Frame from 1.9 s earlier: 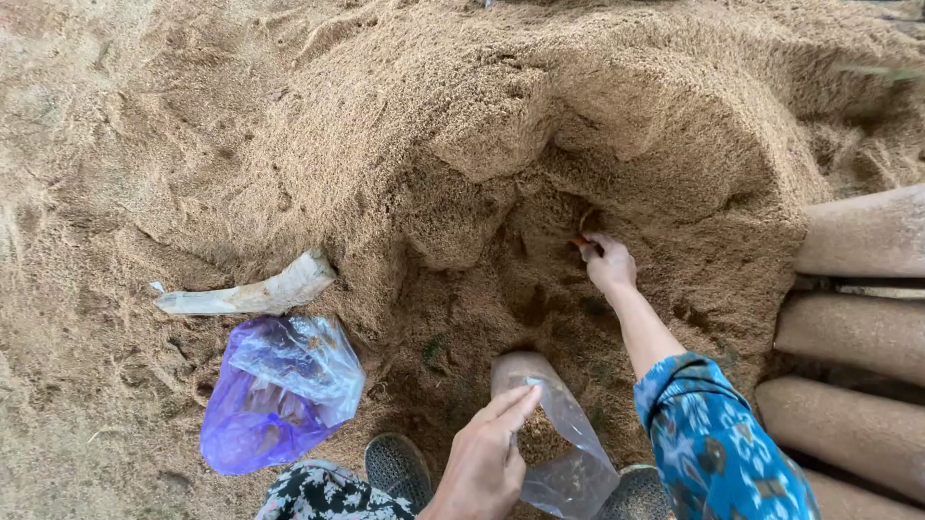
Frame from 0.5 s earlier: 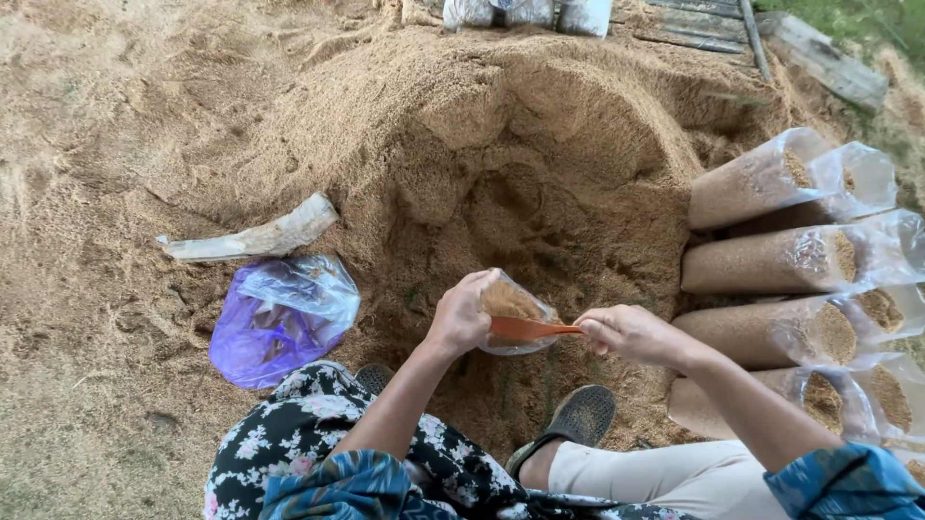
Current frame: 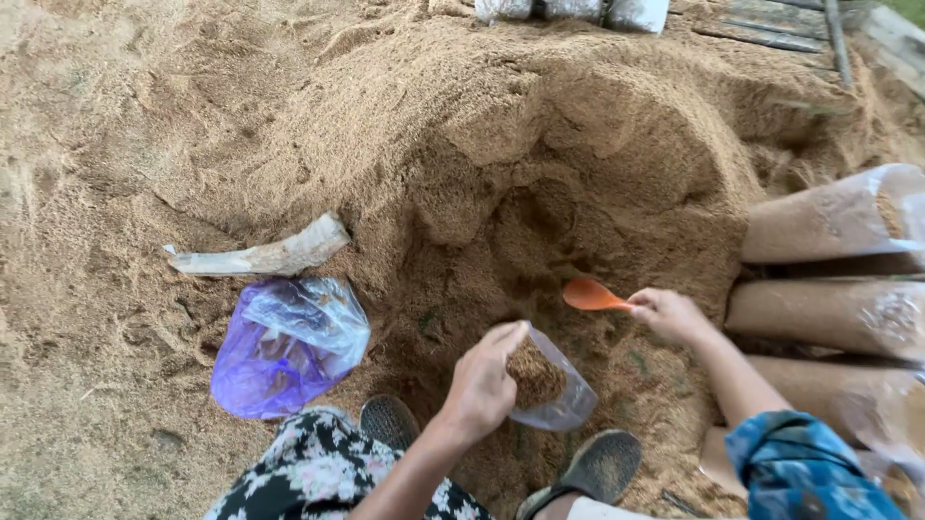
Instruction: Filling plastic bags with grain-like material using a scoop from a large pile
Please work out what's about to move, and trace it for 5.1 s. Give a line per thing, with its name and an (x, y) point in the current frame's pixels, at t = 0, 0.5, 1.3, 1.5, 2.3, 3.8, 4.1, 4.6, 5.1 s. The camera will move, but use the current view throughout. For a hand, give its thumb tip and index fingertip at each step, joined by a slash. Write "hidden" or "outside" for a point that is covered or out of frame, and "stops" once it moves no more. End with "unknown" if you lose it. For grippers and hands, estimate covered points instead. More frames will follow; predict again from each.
orange plastic scoop: (596, 298) (537, 246) (573, 306) (565, 363) (586, 278) (563, 369) (558, 349) (529, 298) (584, 295)
clear plastic bag of grain: (545, 380) (538, 367) (539, 368) (538, 370) (541, 376) (536, 364) (527, 361) (535, 366) (582, 366)
left hand: (495, 381)/(522, 322) (497, 384)/(526, 325) (494, 368)/(518, 318) (486, 363)/(513, 316) (483, 378)/(517, 320) (489, 354)/(514, 308) (490, 357)/(513, 310) (495, 361)/(522, 318) (538, 363)/(568, 324)
right hand: (629, 312)/(628, 306) (539, 248)/(538, 243) (628, 335)/(615, 313) (622, 391)/(607, 367) (631, 299)/(622, 291) (617, 391)/(603, 366) (628, 365)/(616, 355) (553, 363)/(567, 331) (626, 355)/(625, 338)

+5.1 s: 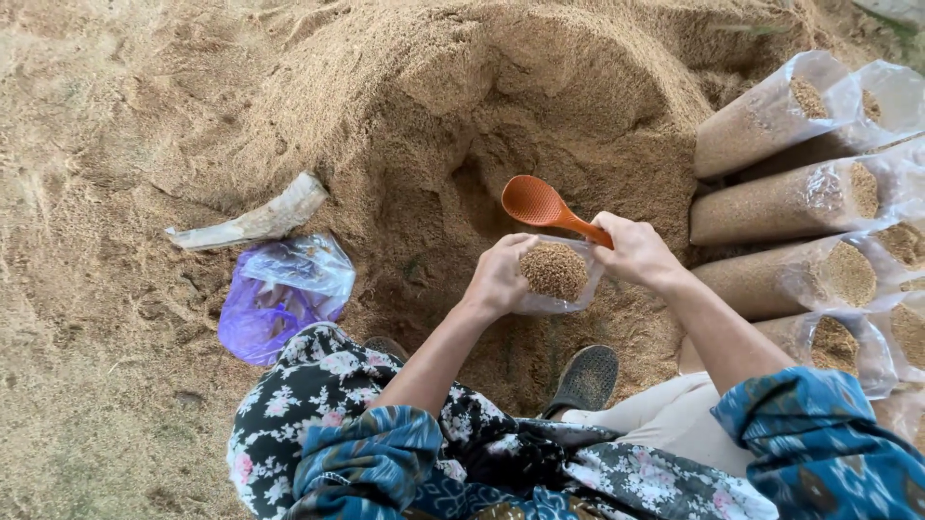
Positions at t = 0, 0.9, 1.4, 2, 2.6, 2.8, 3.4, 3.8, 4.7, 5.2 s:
orange plastic scoop: (546, 208) (528, 217) (566, 256) (525, 276) (532, 276) (534, 276) (548, 276) (536, 273) (544, 240) (530, 229)
clear plastic bag of grain: (554, 274) (535, 284) (539, 287) (538, 281) (531, 282) (536, 284) (540, 290) (537, 292) (524, 284) (522, 302)
left hand: (514, 279)/(537, 241) (528, 287)/(492, 274) (495, 280)/(498, 292) (503, 280)/(501, 292) (502, 283)/(501, 297) (505, 282)/(498, 292) (514, 273)/(511, 276) (509, 273)/(506, 272) (484, 269)/(483, 268) (485, 318)/(482, 296)
right hand: (590, 255)/(588, 243) (565, 269)/(564, 256) (612, 261)/(597, 245) (561, 297)/(539, 279) (550, 299)/(538, 296) (548, 290)/(537, 291) (567, 300)/(558, 292) (557, 290)/(548, 292) (562, 296)/(569, 289) (549, 272)/(551, 266)

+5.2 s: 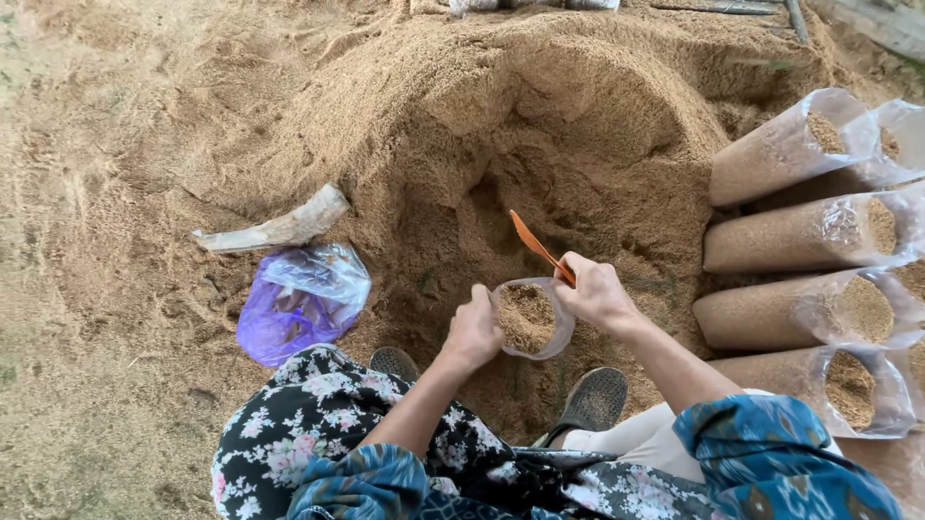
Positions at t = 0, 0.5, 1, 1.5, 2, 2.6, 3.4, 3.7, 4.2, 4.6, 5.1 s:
orange plastic scoop: (538, 247) (535, 242) (538, 254) (495, 290) (512, 301) (508, 301) (579, 228) (548, 244) (542, 194) (535, 182) (533, 265)
clear plastic bag of grain: (528, 318) (511, 303) (509, 297) (508, 300) (501, 304) (506, 309) (509, 298) (507, 305) (501, 310) (500, 294) (504, 298)
left hand: (491, 331)/(488, 310) (475, 291)/(474, 273) (472, 283)/(463, 286) (477, 276)/(471, 284) (484, 284)/(479, 293) (471, 299)/(468, 278) (470, 297)/(472, 289) (476, 309)/(473, 293) (470, 315)/(469, 309) (464, 300)/(458, 271) (465, 307)/(468, 287)
right hand: (555, 289)/(557, 284) (544, 294)/(551, 287) (562, 284)/(563, 268) (531, 305)/(505, 289) (534, 304)/(524, 309) (534, 304)/(524, 309) (611, 240)/(599, 232) (568, 253)/(564, 243) (544, 196)/(545, 185) (562, 199)/(564, 186) (580, 271)/(567, 256)

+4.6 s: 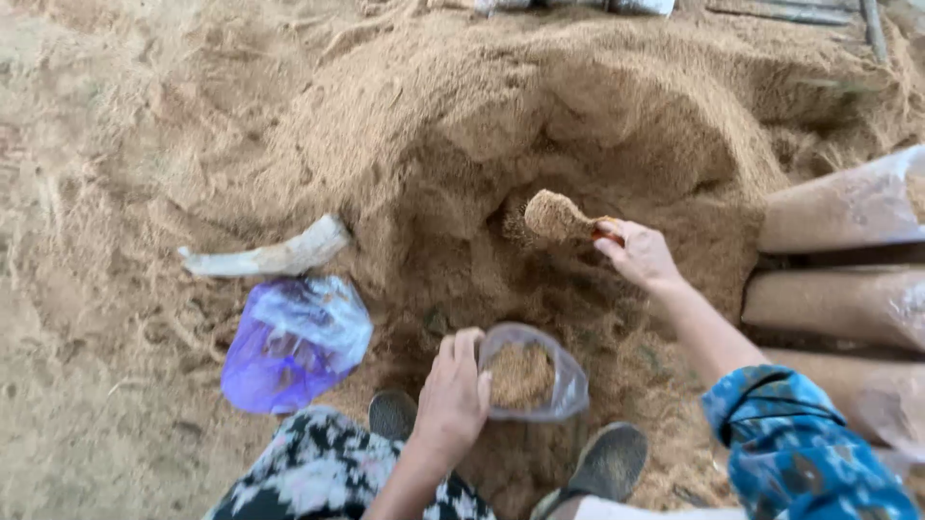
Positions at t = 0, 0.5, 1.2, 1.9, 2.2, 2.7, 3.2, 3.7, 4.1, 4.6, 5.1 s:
orange plastic scoop: (568, 220) (571, 350) (589, 261) (523, 262) (563, 226) (573, 238) (557, 375) (593, 287) (596, 264) (583, 214) (584, 207)
left hand: (487, 378)/(482, 343) (487, 382)/(492, 360) (503, 405)/(507, 372) (511, 429)/(504, 387) (508, 413)/(501, 372) (489, 378)/(511, 334) (475, 366)/(517, 314) (484, 377)/(511, 330) (494, 395)/(508, 351) (492, 412)/(506, 347) (457, 385)/(497, 352)
right hand: (598, 243)/(600, 226) (629, 368)/(612, 342) (645, 284)/(633, 262) (533, 266)/(526, 255) (566, 227)/(570, 214) (611, 262)/(608, 237) (612, 385)/(593, 364) (657, 310)/(639, 291) (623, 283)/(619, 269) (590, 212)/(591, 202) (614, 236)/(613, 215)

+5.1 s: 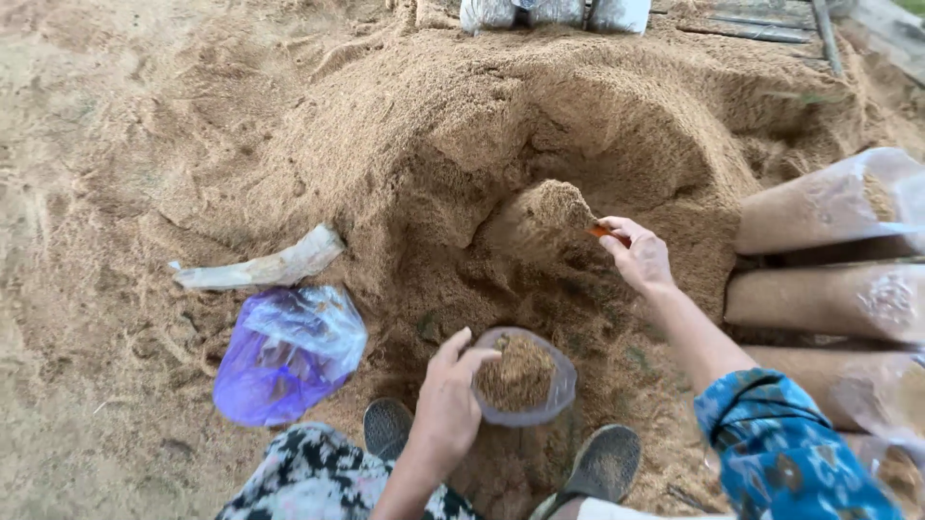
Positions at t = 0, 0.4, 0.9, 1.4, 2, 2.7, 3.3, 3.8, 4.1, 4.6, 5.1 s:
orange plastic scoop: (572, 215) (571, 309) (541, 376) (536, 280) (577, 226) (566, 306) (531, 383) (517, 366) (518, 361) (519, 377) (524, 356)
clear plastic bag of grain: (520, 377) (526, 366) (526, 368) (525, 378) (522, 388) (521, 370) (523, 359) stops
left hand: (456, 390)/(494, 356) (487, 377)/(498, 366) (485, 385)/(490, 360) (493, 412)/(484, 380) (484, 418)/(484, 396) (464, 376)/(460, 355) (481, 359)/(484, 344) (488, 354)/(488, 340) (488, 352)/(493, 339) (495, 354)/(486, 334) (486, 335)/(489, 340)
right hand: (602, 243)/(601, 222) (621, 329)/(606, 304) (600, 370)/(582, 371) (570, 293)/(561, 286) (582, 231)/(580, 219) (619, 328)/(603, 303) (590, 385)/(571, 387) (577, 394)/(542, 372) (576, 393)/(540, 370) (586, 404)/(538, 379) (577, 393)/(547, 368)

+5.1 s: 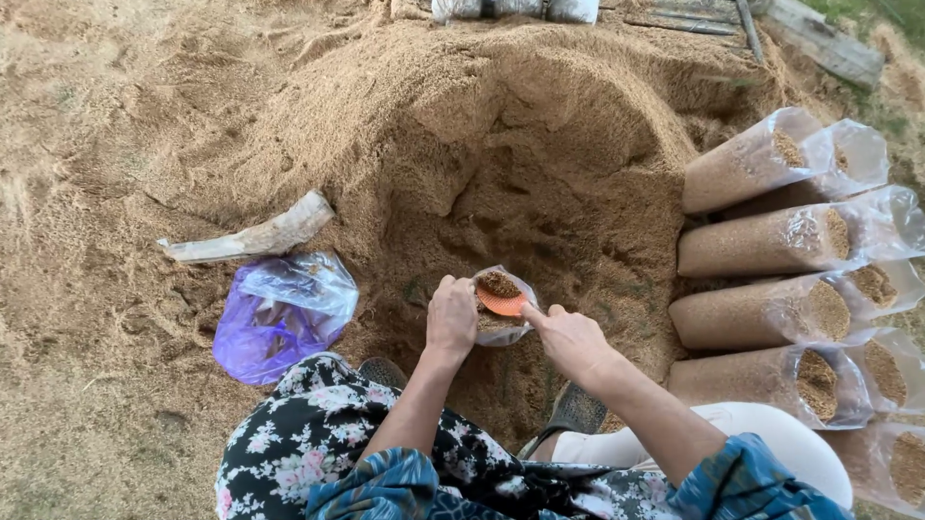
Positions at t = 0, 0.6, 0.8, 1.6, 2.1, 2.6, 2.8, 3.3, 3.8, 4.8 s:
orange plastic scoop: (504, 302) (533, 305) (496, 324) (528, 305) (541, 270) (547, 213) (538, 187) (539, 220) (504, 308) (531, 192)
left hand: (469, 287)/(472, 294) (468, 322)/(455, 328) (465, 326)/(461, 328) (459, 303)/(458, 312) (471, 311)/(438, 303) (454, 329)/(432, 288) (454, 329)/(436, 292) (463, 296)/(445, 283) (460, 305)/(444, 293) (463, 324)/(448, 304)
right hand: (553, 330)/(526, 312) (573, 314)/(562, 311) (538, 322)/(517, 319) (573, 311)/(558, 304) (569, 286)/(559, 276) (558, 220)/(550, 204) (558, 205)/(555, 190) (573, 238)/(562, 214) (551, 302)/(537, 310) (544, 203)/(540, 189)

